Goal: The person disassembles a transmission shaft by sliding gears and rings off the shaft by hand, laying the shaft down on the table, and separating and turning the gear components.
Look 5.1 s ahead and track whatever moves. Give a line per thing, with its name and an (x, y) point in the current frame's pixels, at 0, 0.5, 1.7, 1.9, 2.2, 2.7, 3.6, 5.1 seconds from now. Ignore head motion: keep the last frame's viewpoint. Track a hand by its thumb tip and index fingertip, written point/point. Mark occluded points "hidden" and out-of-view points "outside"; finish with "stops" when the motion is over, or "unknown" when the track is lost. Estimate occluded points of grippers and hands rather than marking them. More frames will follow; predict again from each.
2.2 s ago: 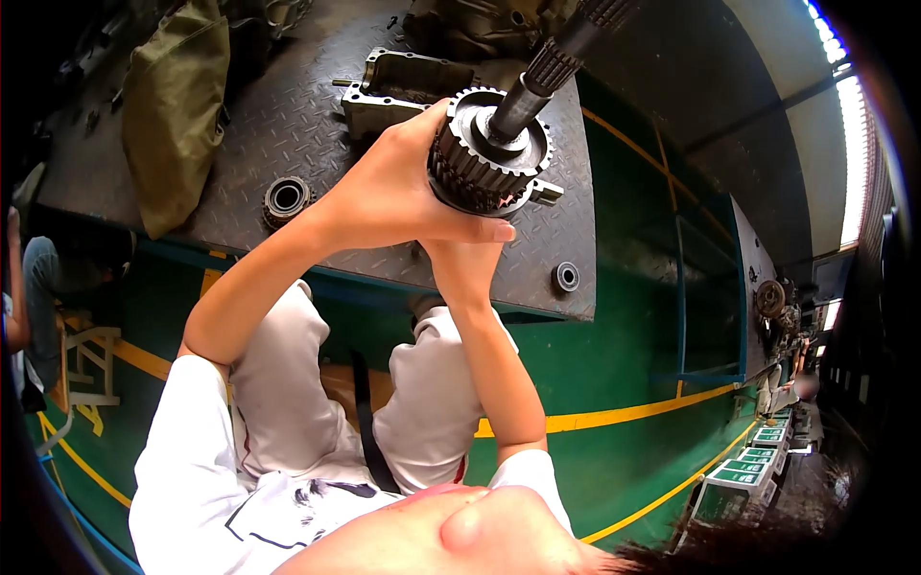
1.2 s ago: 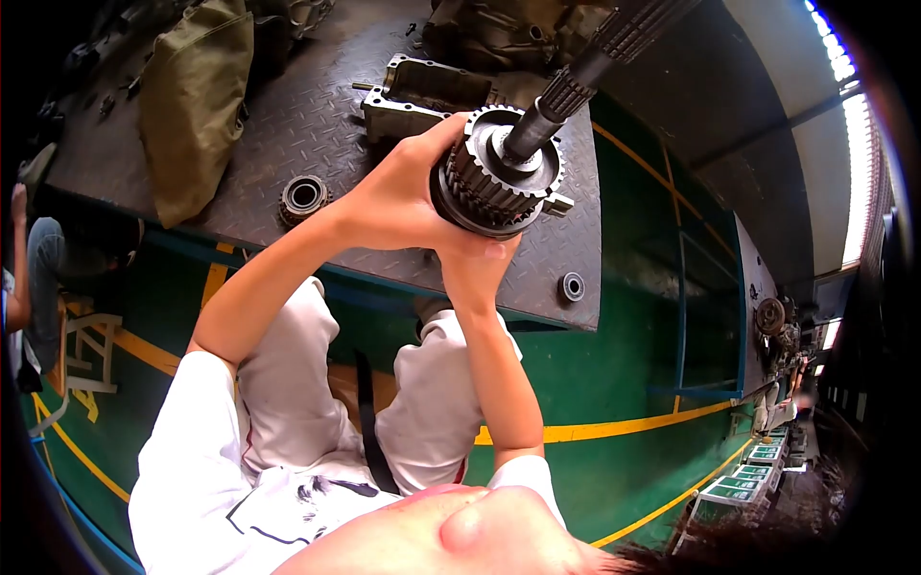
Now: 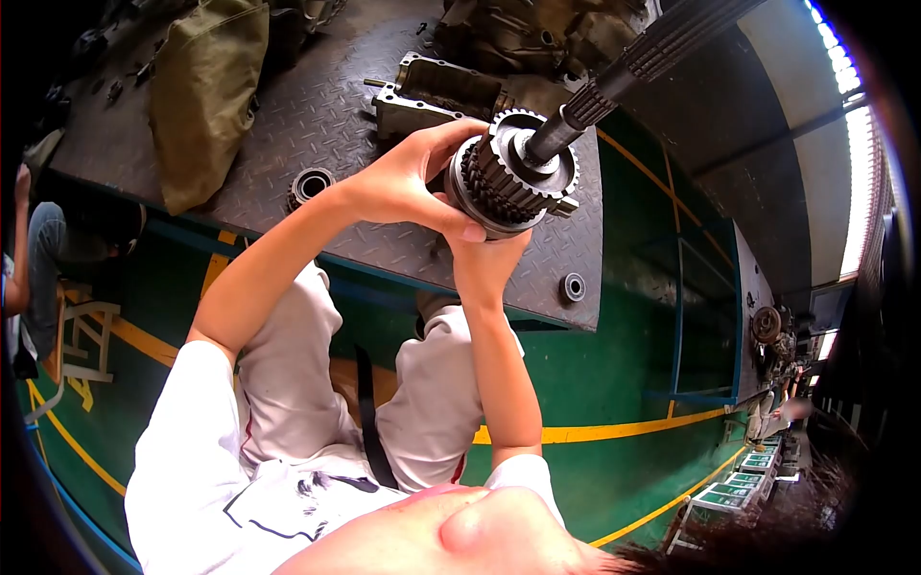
splined transmission shaft with gears: (553, 137) (557, 134) (545, 127) (544, 126) (552, 121) (567, 126) (565, 124) (561, 117)
internally toothed synchronizer sleeve ring: (485, 217) (488, 212) (481, 209) (482, 210) (483, 202) (489, 204) (480, 190) (470, 182)
left hand: (472, 242)/(507, 141) (485, 242)/(517, 148) (519, 247)/(509, 134) (523, 238)/(492, 122) (524, 234)/(498, 126) (505, 238)/(512, 138) (511, 235)/(512, 133) (509, 232)/(495, 128)
right hand: (430, 207)/(502, 168) (436, 203)/(501, 169) (445, 197)/(499, 170) (445, 194)/(502, 167) (450, 190)/(506, 166) (471, 187)/(500, 170) (445, 192)/(521, 163) (451, 179)/(484, 158)

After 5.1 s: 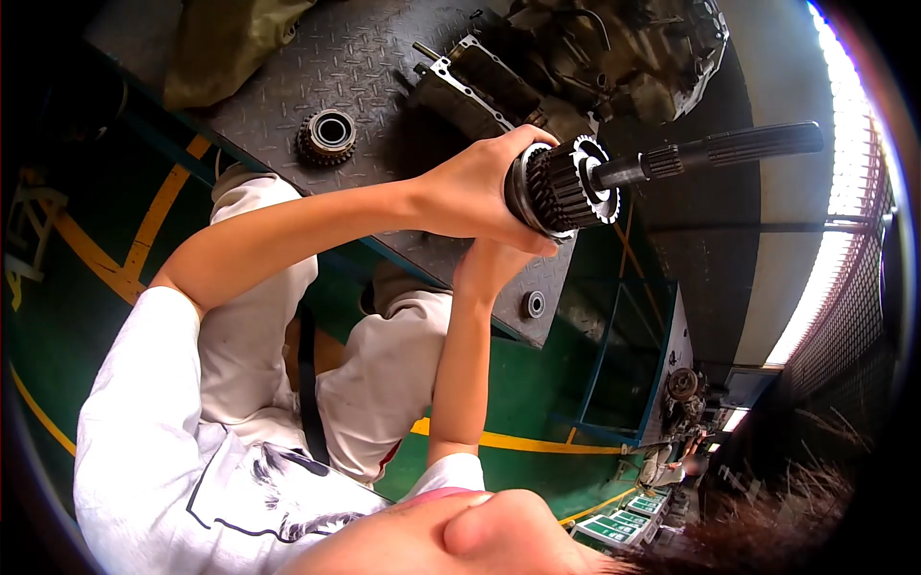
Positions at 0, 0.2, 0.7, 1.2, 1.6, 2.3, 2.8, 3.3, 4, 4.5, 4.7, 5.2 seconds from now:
splined transmission shaft with gears: (620, 172) (620, 171) (622, 170) (620, 166) (619, 156) (617, 142) (605, 128) (608, 134) (541, 131) (537, 117) (551, 120) (566, 131)
toothed synchronizer hub with gear: (574, 184) (574, 184) (578, 184) (576, 179) (576, 175) (585, 167) (586, 156) (594, 166) (642, 74) (651, 74) (677, 74) (777, 99)
internally toothed synchronizer sleeve ring: (522, 194) (525, 192) (527, 192) (526, 189) (525, 185) (543, 188) (550, 184) (562, 196) (612, 104) (622, 98) (648, 98) (751, 110)
left hand: (547, 253)/(558, 154) (551, 250)/(562, 152) (560, 254)/(566, 159) (561, 247)/(567, 150) (560, 244)/(571, 140) (569, 232)/(585, 135) (574, 225)/(602, 111) (581, 231)/(611, 111) (638, 147)/(643, 23) (658, 143)/(655, 30) (678, 149)/(676, 34) (783, 175)/(774, 53)
right hand: (498, 182)/(528, 173) (495, 182)/(532, 174) (503, 183)/(539, 175) (495, 182)/(531, 172) (490, 183)/(536, 172) (493, 187)/(548, 183) (479, 187)/(542, 176) (487, 191)/(546, 186) (475, 177)/(539, 158) (462, 158)/(526, 141) (473, 162)/(537, 146) (477, 171)/(539, 158)

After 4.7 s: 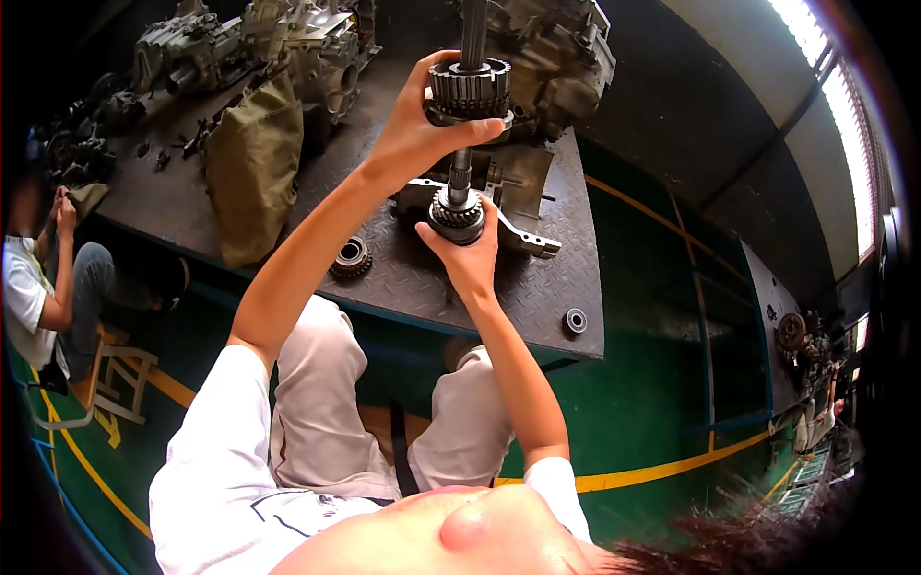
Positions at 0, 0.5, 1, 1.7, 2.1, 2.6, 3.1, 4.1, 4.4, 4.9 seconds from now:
splined transmission shaft with gears: (460, 171) (477, 171) (486, 177) (488, 177) (460, 174) (434, 189) (403, 212) (406, 234) (409, 238) (416, 241)
toothed synchronizer hub with gear: (471, 89) (521, 33) hidden hidden hidden (383, 18) (304, 93) (324, 157) (327, 164) (336, 166)
internally toothed synchronizer sleeve ring: (466, 119) (514, 62) hidden hidden hidden hidden (331, 105) (340, 167) (343, 174) (348, 178)
left hand: (499, 133)/(462, 61) (560, 74)/(507, 2) (638, 37)/outside (657, 38)/outside (590, 7)/outside (433, 19)/outside (328, 96)/(305, 83) (339, 156)/(337, 156) (343, 163)/(341, 164) (354, 170)/(333, 160)
right hand: (421, 228)/(469, 194) (429, 232)/(477, 201) (436, 238)/(483, 205) (437, 236)/(485, 205) (421, 242)/(466, 203) (424, 258)/(458, 211) (421, 272)/(441, 226) (429, 276)/(450, 235) stops

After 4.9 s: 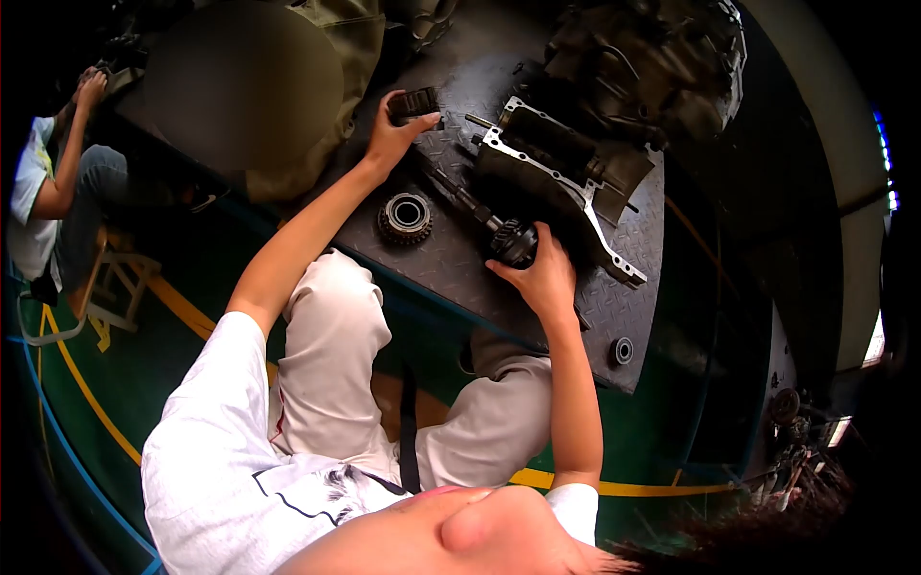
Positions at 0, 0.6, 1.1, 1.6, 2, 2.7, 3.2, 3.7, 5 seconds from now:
splined transmission shaft with gears: (488, 218) (452, 212) stops
toothed synchronizer hub with gear: (413, 103) (446, 172) (502, 249) (485, 239) (500, 244) (502, 249) (484, 255) (479, 263) (496, 297)
internally toothed synchronizer sleeve ring: (424, 122) (449, 204) (477, 267) (462, 263) (458, 270) (459, 273) (444, 272) (454, 280) (440, 345)
left hand: (436, 116)/(410, 95) (447, 207)/(451, 150) (487, 248)/(495, 212) (493, 279)/(493, 221) (485, 299)/(482, 211) (490, 308)/(485, 225) (473, 308)/(479, 230) (472, 309)/(472, 244) (455, 296)/(475, 330)
right hand: (492, 266)/(536, 223) (462, 276)/(531, 194) (477, 287)/(518, 221) (492, 244)/(505, 215) (498, 250)/(490, 229) (491, 264)/(496, 232) (472, 278)/(491, 222) (503, 254)/(470, 243) (491, 304)/(503, 252)

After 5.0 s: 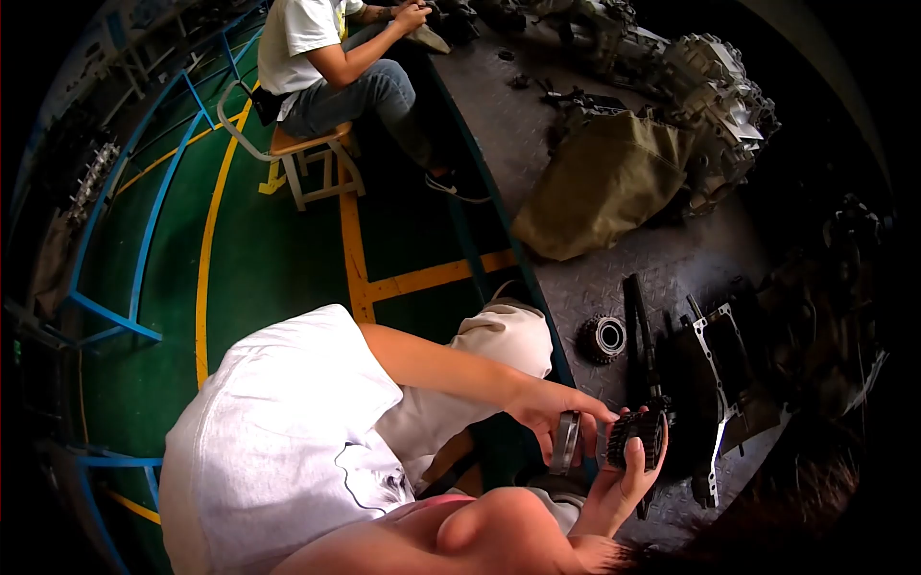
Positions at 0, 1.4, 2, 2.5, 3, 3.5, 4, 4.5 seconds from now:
toothed synchronizer hub with gear: (635, 438) (620, 434) (611, 424) (623, 423) (609, 421) (610, 438) (628, 425) (600, 410)
internally toothed synchronizer sleeve ring: (566, 443) (560, 450) (552, 435) (546, 436) (622, 362) (635, 425) (637, 425) (596, 406)
left hand: (611, 417)/(593, 453) (612, 394)/(606, 434) (596, 385)/(596, 427) (589, 395)/(596, 430) (638, 303)/(649, 346) (660, 381)/(657, 398) (649, 379)/(667, 387) (608, 379)/(633, 399)
right hand: (634, 439)/(660, 412) (578, 425)/(651, 406) (565, 423)/(643, 396) (585, 416)/(642, 403) (573, 422)/(622, 401) (587, 428)/(614, 405) (586, 420)/(651, 404) (563, 415)/(622, 393)

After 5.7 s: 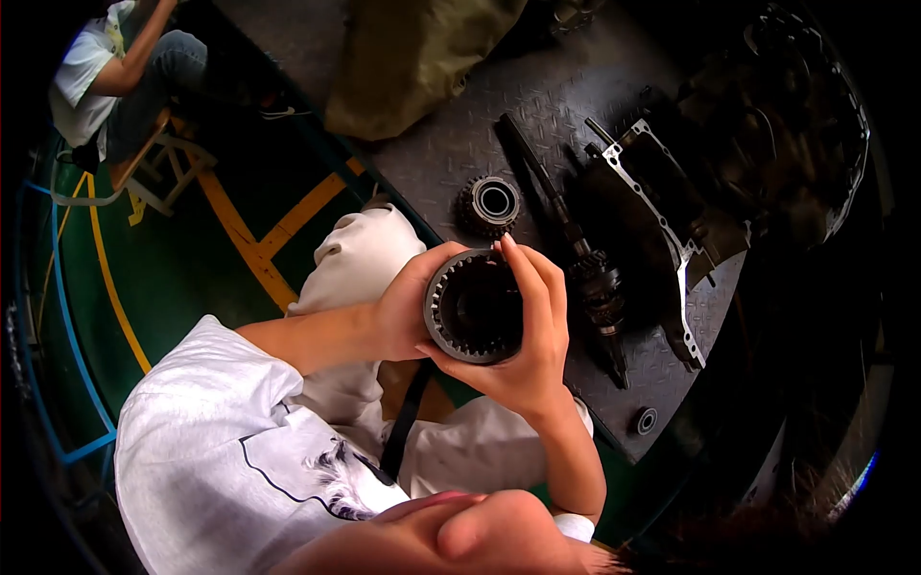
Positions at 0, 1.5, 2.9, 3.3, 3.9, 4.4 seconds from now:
right hand: (435, 345)/(503, 240) (434, 352)/(542, 247) (422, 338)/(521, 256) (425, 335)/(525, 260) (429, 340)/(522, 262) (433, 348)/(529, 266)

